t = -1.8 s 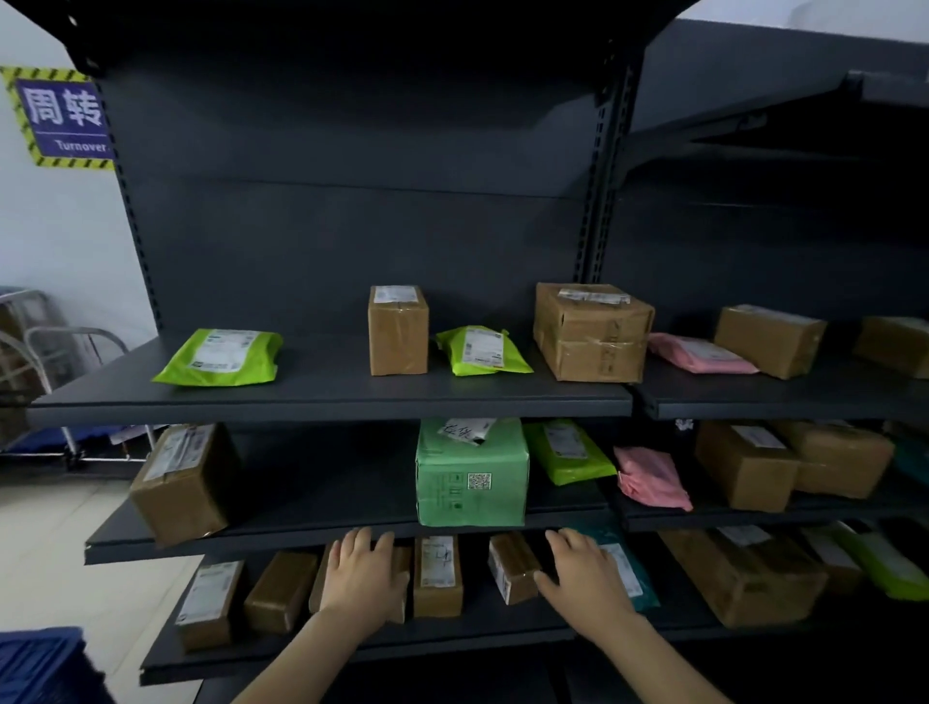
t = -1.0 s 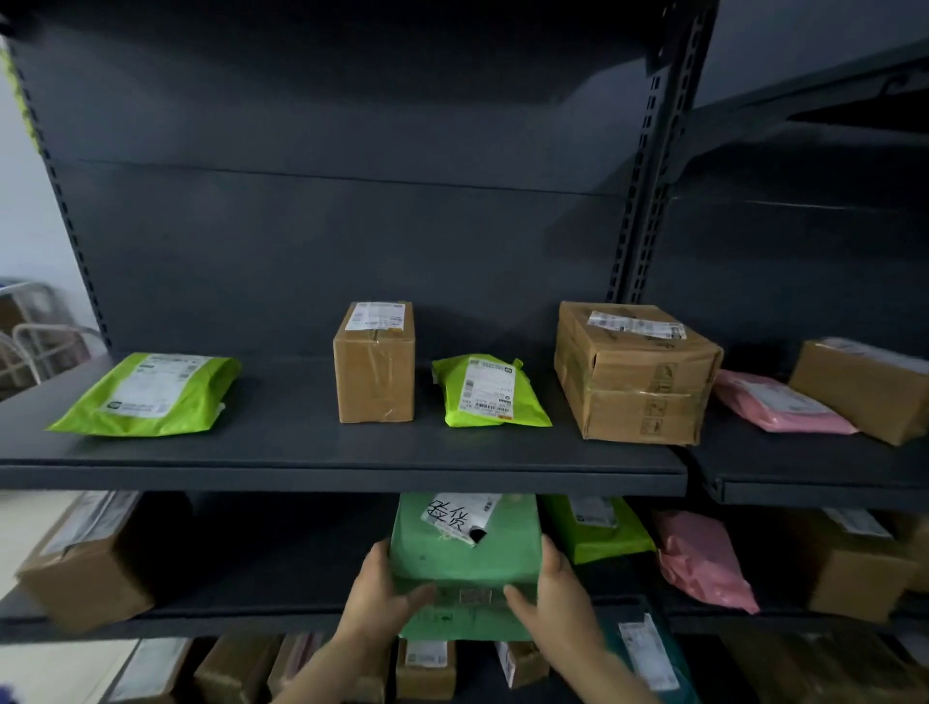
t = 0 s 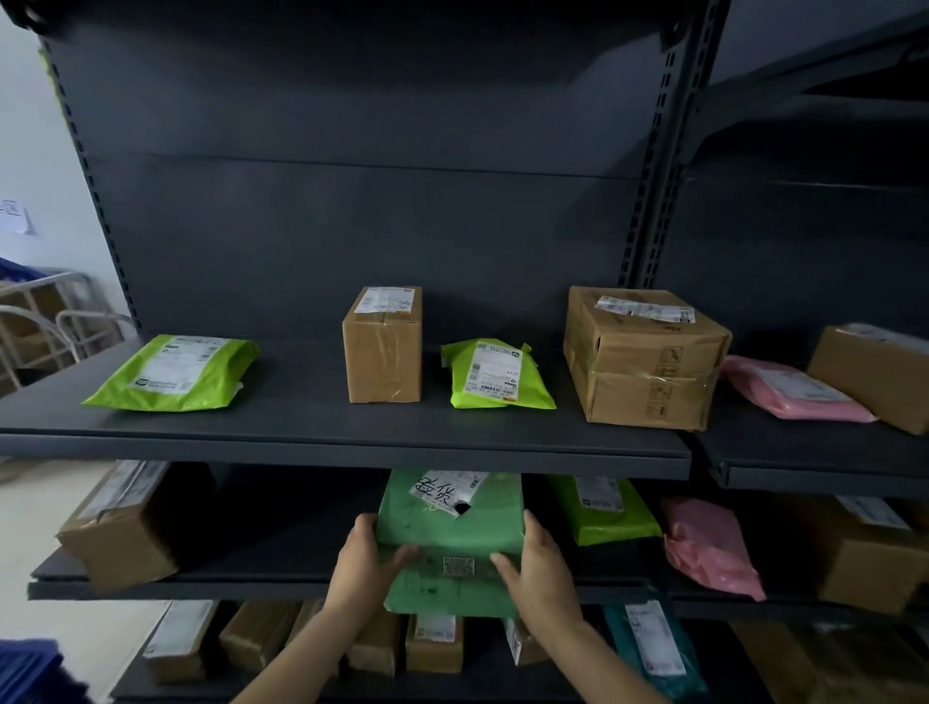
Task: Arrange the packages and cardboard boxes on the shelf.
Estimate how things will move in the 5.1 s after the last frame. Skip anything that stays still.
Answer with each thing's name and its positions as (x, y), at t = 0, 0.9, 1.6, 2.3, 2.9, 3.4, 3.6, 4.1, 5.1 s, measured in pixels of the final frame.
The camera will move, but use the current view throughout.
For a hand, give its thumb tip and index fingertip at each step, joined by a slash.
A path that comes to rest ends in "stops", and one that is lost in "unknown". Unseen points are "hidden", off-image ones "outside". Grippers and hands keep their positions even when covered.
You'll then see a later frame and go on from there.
lime green mailer bag: (604, 508) (604, 508) (600, 503) (599, 539) (601, 550) stops
pink mailer package: (711, 546) (711, 546) (715, 539) (709, 562) (733, 573) (805, 624) (813, 636) (790, 625) (779, 577)
left hand: (417, 547)/(385, 523) (625, 604)/(603, 561) (586, 546)/(557, 525) (588, 605)/(584, 585) (608, 601)/(569, 549) (806, 644)/(749, 593) (827, 644)/(774, 611) (787, 588)/(774, 580) (783, 593)/(746, 580)
right hand: (494, 546)/(529, 498) (726, 601)/(735, 554) (732, 585)/(735, 546) (771, 632)/(752, 604) (789, 590)/(776, 589) (838, 549)/(833, 562) (844, 550)/(835, 553) (822, 603)/(798, 580) (829, 602)/(815, 593)

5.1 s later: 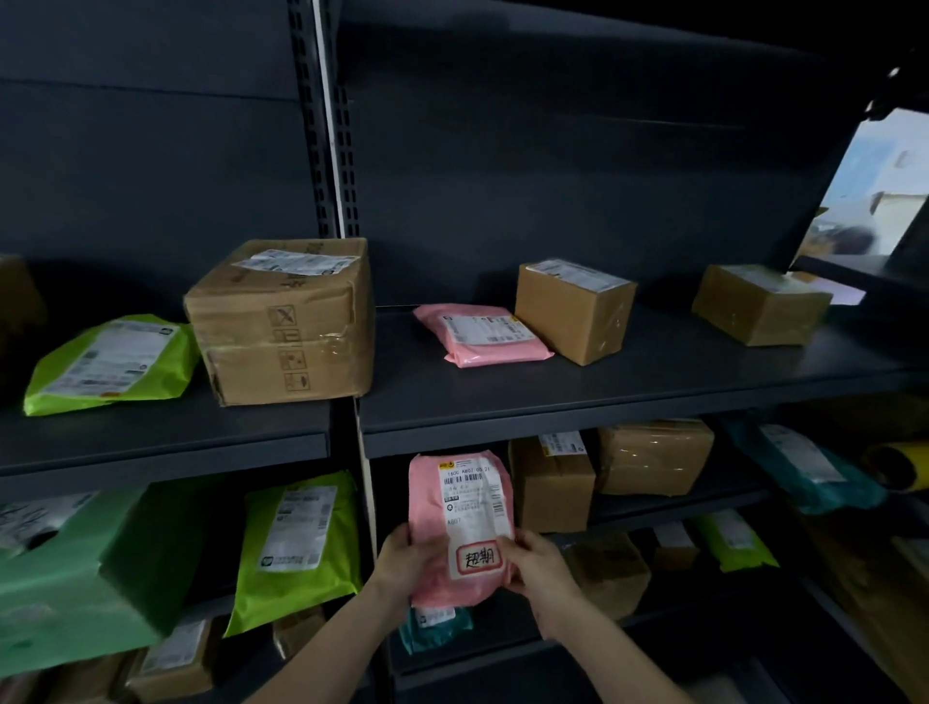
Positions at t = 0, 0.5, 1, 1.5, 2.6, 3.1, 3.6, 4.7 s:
pink mailer package: (460, 528) (461, 509) (491, 521) (439, 558) (511, 552) (602, 498) (583, 485) (629, 516)
medium cardboard box with corner label: (552, 482) (551, 486) (557, 490) (525, 496) (498, 490) stops
large taped cardboard box: (653, 457) (653, 457) (653, 457) (653, 457) (653, 457) (653, 457) (654, 458) (701, 478)
left hand: (448, 548)/(432, 537) (451, 523)/(444, 512) (485, 542)/(488, 533) (429, 579)/(424, 567) (505, 568)/(490, 552) (605, 506)/(591, 501) (576, 489)/(548, 474) (635, 524)/(600, 509)
right hand: (494, 544)/(488, 537) (586, 471)/(593, 473) (573, 479)/(575, 469) (537, 499)/(549, 462) (610, 523)/(617, 486) (723, 486)/(726, 463) (694, 444)/(690, 414) (779, 526)/(758, 493)

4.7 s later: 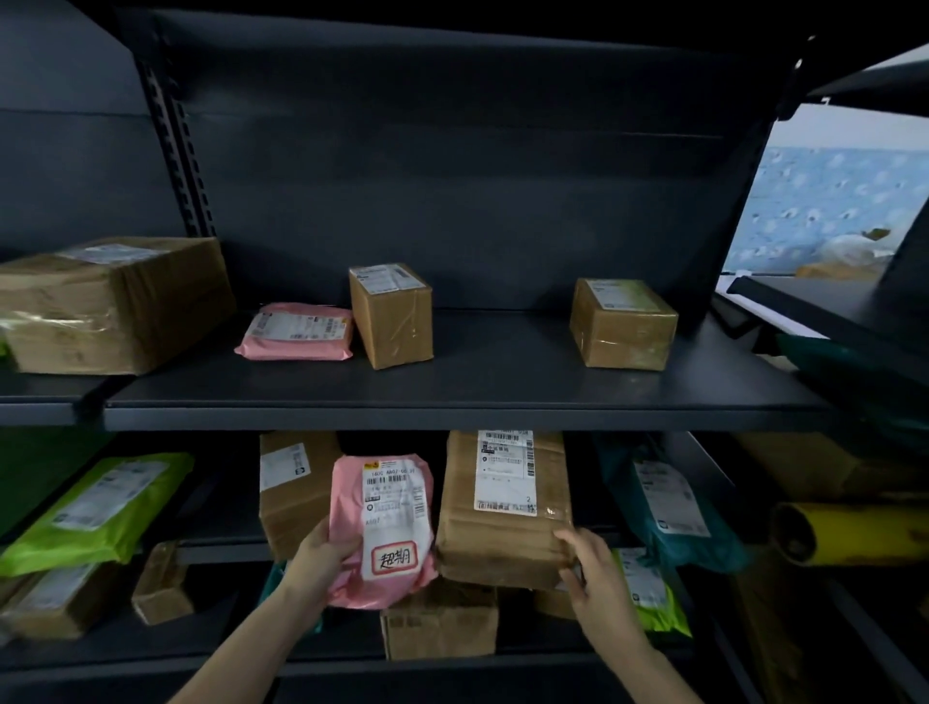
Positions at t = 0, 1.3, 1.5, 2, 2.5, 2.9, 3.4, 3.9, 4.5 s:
pink mailer package: (382, 530) (410, 588) (471, 620) (559, 635) (583, 650) (559, 643) (530, 650) (504, 646) (499, 650)
large taped cardboard box: (504, 505) (453, 476) stops
small cardboard box with white label: (561, 580) (561, 580) (561, 580) (561, 580) (561, 580) (561, 580) (561, 580) (560, 581) (588, 600)
left hand: (370, 537)/(361, 519) (399, 597)/(400, 577) (462, 634)/(460, 603) (553, 648)/(544, 629) (586, 659)/(569, 634) (555, 647)/(534, 623) (521, 651)/(510, 635) (497, 655)/(484, 635) (482, 657)/(479, 643)
right hand: (563, 571)/(549, 530) (578, 552)/(590, 516) (645, 603)/(654, 565) (722, 644)/(724, 611) (655, 650)/(664, 628) (613, 617)/(624, 578) (631, 626)/(628, 609) (553, 594)/(557, 561) (596, 613)/(591, 586)

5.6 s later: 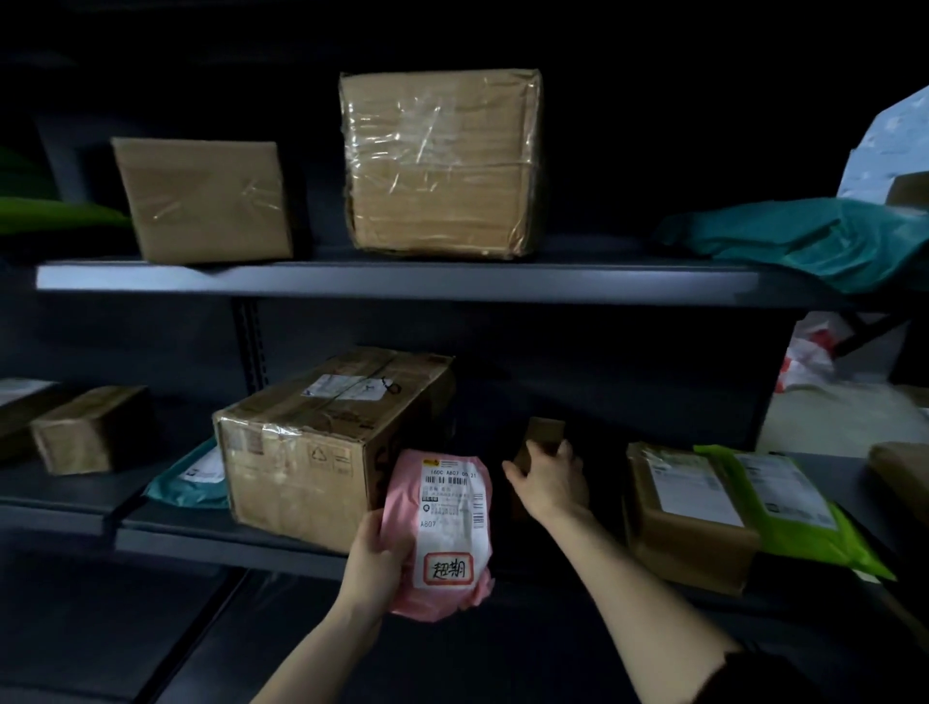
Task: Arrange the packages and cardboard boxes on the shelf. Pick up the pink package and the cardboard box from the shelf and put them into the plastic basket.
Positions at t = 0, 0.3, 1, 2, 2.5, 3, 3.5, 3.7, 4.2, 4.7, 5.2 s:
pink mailer package: (438, 534) (438, 539) (463, 529) (173, 428) hidden hidden hidden hidden hidden hidden outside
small cardboard box with red stamp: (539, 453) (533, 478) (552, 506) (390, 397) outside hidden hidden outside outside outside outside
left hand: (405, 535)/(407, 516) (408, 539)/(404, 521) (437, 539)/(434, 515) (49, 415)/(101, 389) unknown
right hand: (507, 461)/(529, 439) (548, 480)/(564, 458) (581, 555)/(589, 524) (396, 342)/(444, 317) unknown

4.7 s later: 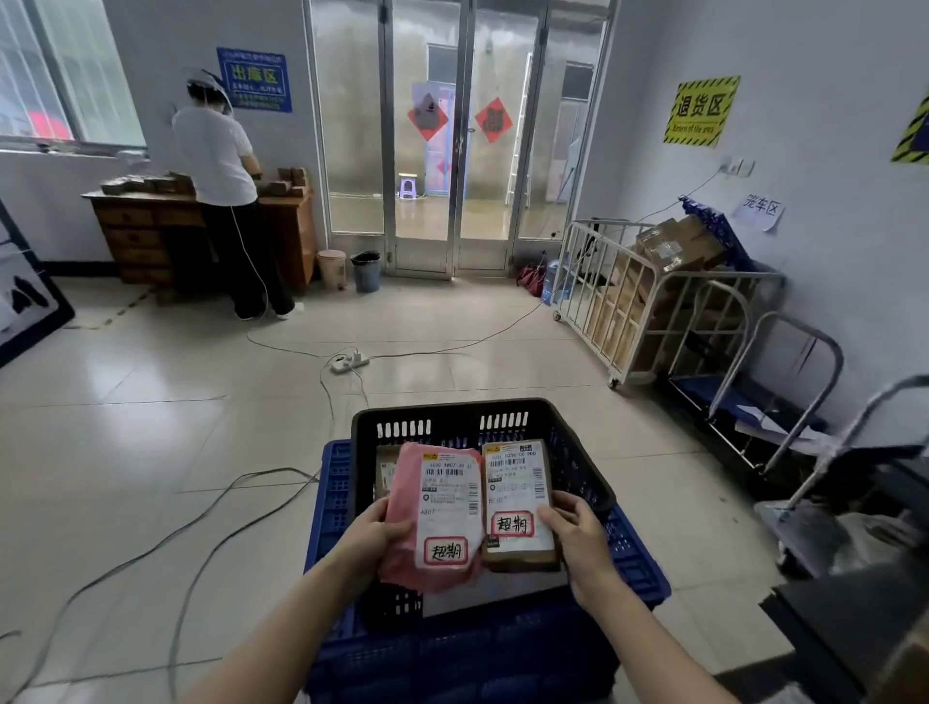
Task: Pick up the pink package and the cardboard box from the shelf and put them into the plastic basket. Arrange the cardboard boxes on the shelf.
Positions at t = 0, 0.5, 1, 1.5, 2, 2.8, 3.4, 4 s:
pink mailer package: (436, 515) (440, 461) (439, 479) (435, 487) (441, 473) (437, 479) (437, 479) hidden
small cardboard box with red stamp: (518, 504) (492, 474) (480, 506) (475, 516) (481, 492) (483, 474) stops
left hand: (413, 528)/(415, 504) (427, 463)/(426, 452) (427, 470)/(422, 470) (426, 460)/(422, 479) (443, 475)/(426, 442) (493, 504)/(491, 466) (676, 694)/(678, 634) outside
right hand: (538, 508)/(547, 495) (507, 446)/(513, 438) (496, 464)/(499, 461) (491, 468)/(494, 467) (501, 456)/(507, 446) (568, 528)/(595, 501) outside outside

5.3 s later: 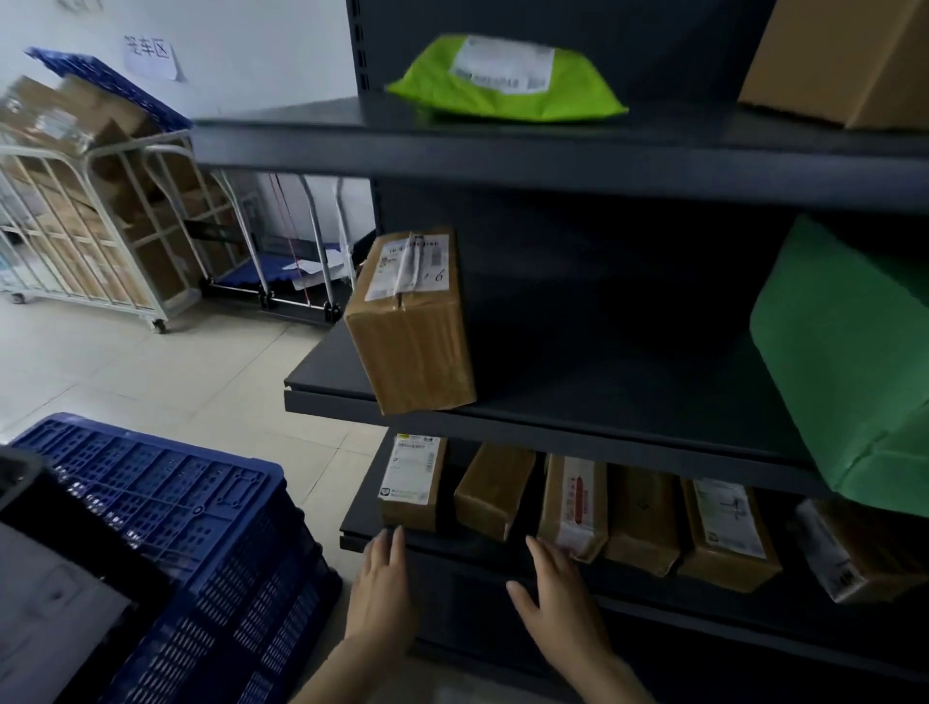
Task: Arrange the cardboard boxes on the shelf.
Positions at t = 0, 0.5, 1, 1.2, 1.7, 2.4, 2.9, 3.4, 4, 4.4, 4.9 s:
small cardboard box with long label: (412, 479) (413, 475) (404, 491) (403, 492) (406, 492) (412, 500) (418, 507) stops
small cardboard box with torn label: (495, 489) (495, 473) (481, 500) (478, 502) (477, 492) (473, 503) stops
small cardboard box with white and red tape: (575, 505) (575, 505) (575, 505) (575, 505) (575, 505) (574, 496) (571, 482) (577, 492) (565, 503) stops
left hand: (428, 574)/(394, 514) (449, 508)/(400, 468) (422, 530)/(396, 496) (423, 530)/(397, 497) (421, 526)/(399, 492) (456, 510)/(437, 473) (625, 539)/(591, 483) (584, 517)/(562, 482) (559, 525)/(536, 500) (560, 521)/(542, 505) (560, 523)/(552, 519)
right hand: (508, 572)/(525, 524) (455, 484)/(502, 457) (450, 522)/(481, 481) (449, 532)/(481, 490) (446, 530)/(475, 486) (529, 519)/(549, 483) (628, 515)/(655, 499) (656, 536)/(693, 524) (658, 533)/(688, 522) (682, 538)/(687, 531) (670, 527)/(685, 521)

